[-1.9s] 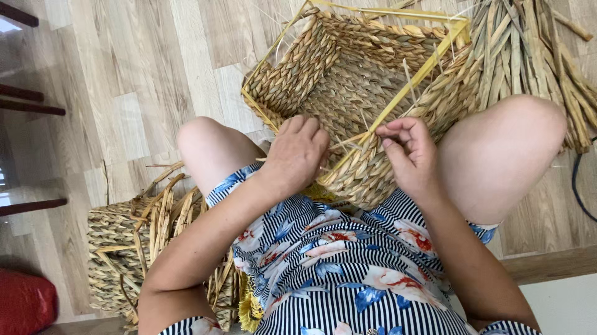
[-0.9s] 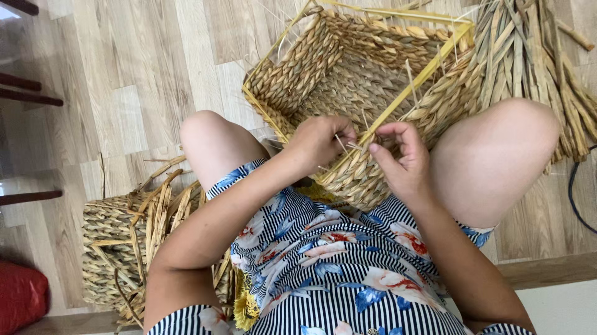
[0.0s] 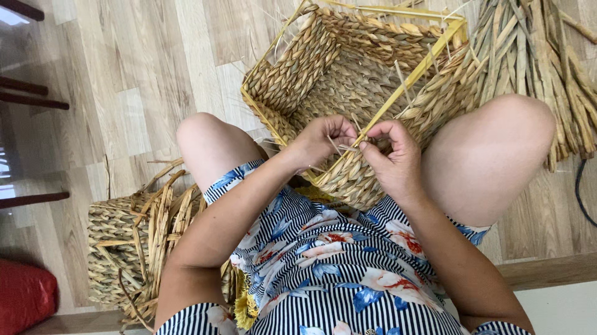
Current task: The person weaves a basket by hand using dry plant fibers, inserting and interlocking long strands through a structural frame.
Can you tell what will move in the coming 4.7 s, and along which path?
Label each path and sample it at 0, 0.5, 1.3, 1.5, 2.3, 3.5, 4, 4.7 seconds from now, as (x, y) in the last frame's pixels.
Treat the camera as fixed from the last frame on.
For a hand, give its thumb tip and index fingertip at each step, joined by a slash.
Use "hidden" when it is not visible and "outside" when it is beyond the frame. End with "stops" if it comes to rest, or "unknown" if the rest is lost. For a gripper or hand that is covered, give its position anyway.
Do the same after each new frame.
thin short fiber strip: (351, 146) (349, 145) (363, 137) (360, 140) (380, 134) (365, 133) hidden hidden
left hand: (352, 141)/(355, 137) (347, 141)/(352, 128) (362, 129)/(361, 126) (364, 128)/(362, 127) (323, 115)/(323, 119) (339, 150)/(351, 143) (281, 161)/(283, 141) (310, 170)/(313, 164)
right hand: (361, 143)/(369, 135) (357, 149)/(362, 140) (370, 138)/(375, 136) (364, 146)/(376, 135) (402, 137)/(403, 127) (354, 149)/(355, 144) (402, 109)/(403, 102) (373, 116)/(386, 106)

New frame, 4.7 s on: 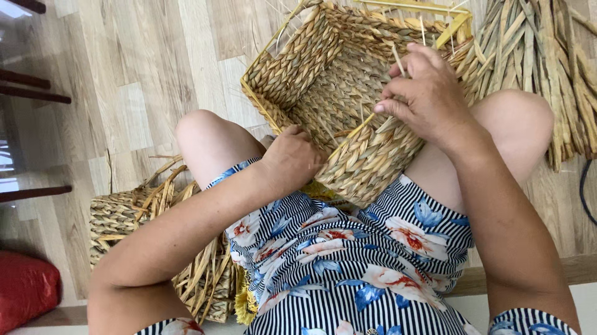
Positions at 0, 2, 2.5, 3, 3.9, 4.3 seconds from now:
woven rectangular basket with yellow frame: (356, 99) (359, 104) (359, 104) (359, 104) (359, 104) (344, 100)
long pale greenish-tan fiber strand: hidden hidden (162, 217) (154, 203) (290, 140) (351, 112)
left hand: (310, 166)/(313, 160) (168, 236)/(161, 234) (172, 227)/(171, 233) (154, 228)/(157, 223) (290, 157)/(286, 143) (336, 98)/(331, 100)

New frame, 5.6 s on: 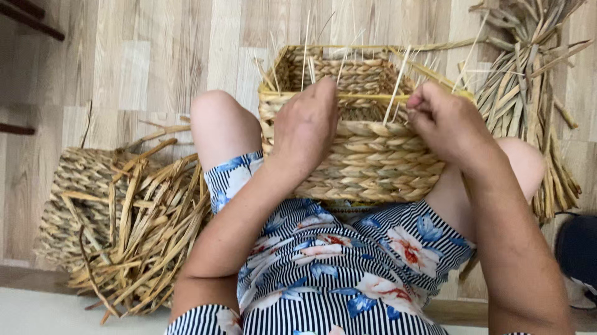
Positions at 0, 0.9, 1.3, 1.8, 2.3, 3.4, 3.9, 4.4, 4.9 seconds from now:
woven rectangular basket with yellow frame: (359, 125) (355, 125) (354, 125) (349, 127) (340, 132) (331, 133) stops
long pale greenish-tan fiber strand: (410, 110) (385, 115) (380, 118) (418, 158) (420, 161) (399, 207) (401, 205) (404, 150) (374, 131)
left hand: (331, 109)/(333, 104) (348, 119)/(350, 113) (327, 125)/(328, 118) (405, 152)/(404, 145) (403, 125)/(406, 121) (397, 122)/(401, 117) (394, 127)/(393, 120) (394, 135)/(399, 123) (354, 148)/(359, 137)
right hand: (409, 110)/(412, 105) (395, 116)/(410, 111) (393, 118)/(399, 116) (396, 153)/(411, 134) (431, 130)/(432, 125) (401, 161)/(399, 156) (401, 153)/(398, 142) (397, 157)/(401, 139) (400, 127)/(402, 125)

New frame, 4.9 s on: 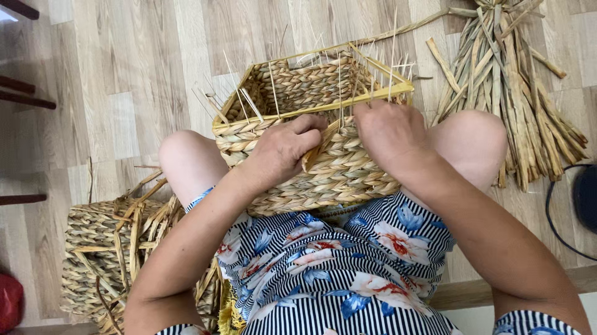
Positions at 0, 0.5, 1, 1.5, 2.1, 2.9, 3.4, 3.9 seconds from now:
long pale greenish-tan fiber strand: (336, 130) (356, 127) (371, 204) (360, 205) (376, 198) (359, 170) (434, 67) (429, 115)
left hand: (317, 152)/(317, 142) (313, 160)/(315, 148) (365, 122)/(368, 114) (349, 141)/(349, 130) (354, 127)/(351, 119) (355, 122)/(353, 116) (361, 120)/(361, 108) (365, 116)/(370, 109)
right hand: (363, 119)/(367, 117) (366, 136)/(372, 132) (364, 185)/(356, 167) (374, 170)/(369, 159) (372, 142)/(366, 134) (375, 177)/(385, 166) (379, 122)/(370, 117) (414, 117)/(411, 110)

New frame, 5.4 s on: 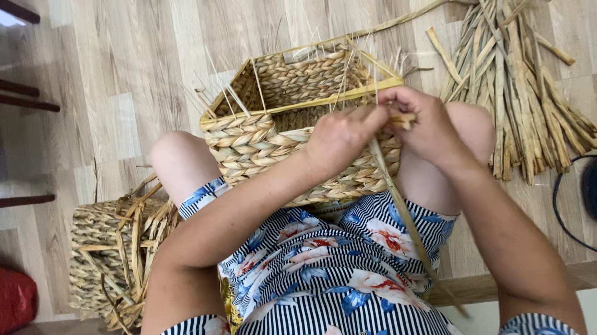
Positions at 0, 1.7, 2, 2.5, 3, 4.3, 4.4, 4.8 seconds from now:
long pale greenish-tan fiber strand: (399, 200) (402, 196) (402, 196) (402, 196) (402, 196) (409, 122) (421, 93) (449, 50)
long golden-brown fiber strand: hidden (118, 198) (263, 168) (438, 182) (411, 152) (405, 112) (418, 114) (419, 119)
left hand: (374, 126)/(378, 114) (130, 214)/(120, 219) (267, 204)/(261, 184) (317, 146)/(317, 127) (395, 150)/(395, 147) (386, 98)/(382, 95) (392, 108)/(384, 99) (389, 97)/(381, 91)
right hand: (388, 120)/(383, 102) (428, 136)/(430, 126) (322, 233)/(309, 186) (480, 191)/(478, 170) (400, 163)/(400, 143) (425, 125)/(430, 126) (426, 95)/(428, 87) (394, 121)/(407, 129)

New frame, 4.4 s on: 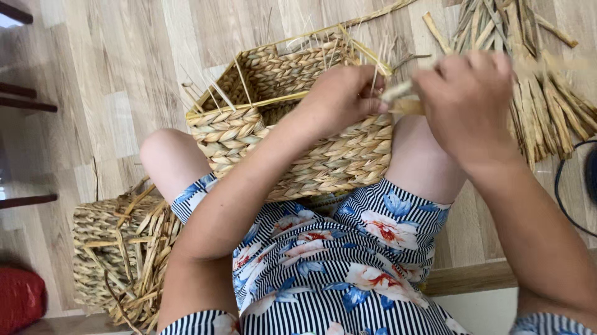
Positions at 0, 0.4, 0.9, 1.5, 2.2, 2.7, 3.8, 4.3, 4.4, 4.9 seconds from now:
long pale greenish-tan fiber strand: (410, 86) (438, 40) (393, 106) (434, 152) (366, 144) (365, 128) (435, 82) (494, 69) (490, 69) (485, 81)
long golden-brown fiber strand: (409, 108) (410, 113) (389, 124) (406, 128) (430, 143) (431, 142) (436, 150) (435, 140) (435, 149) (435, 149)
left hand: (383, 101)/(374, 93) (379, 91)/(371, 85) (370, 101)/(365, 82) (380, 87)/(379, 84) (384, 97)/(377, 87) (381, 91)/(373, 86) (378, 94)/(366, 89) (380, 92)/(375, 75) (407, 85)/(414, 71) (400, 86)/(410, 76)
right hand: (416, 87)/(419, 80) (386, 115)/(399, 123) (382, 89)/(388, 85) (397, 83)/(390, 77) (409, 77)/(411, 77) (417, 74)/(413, 65) (475, 57)/(477, 60) (541, 54)/(526, 60) (545, 59)/(529, 61) (482, 106)/(479, 100)

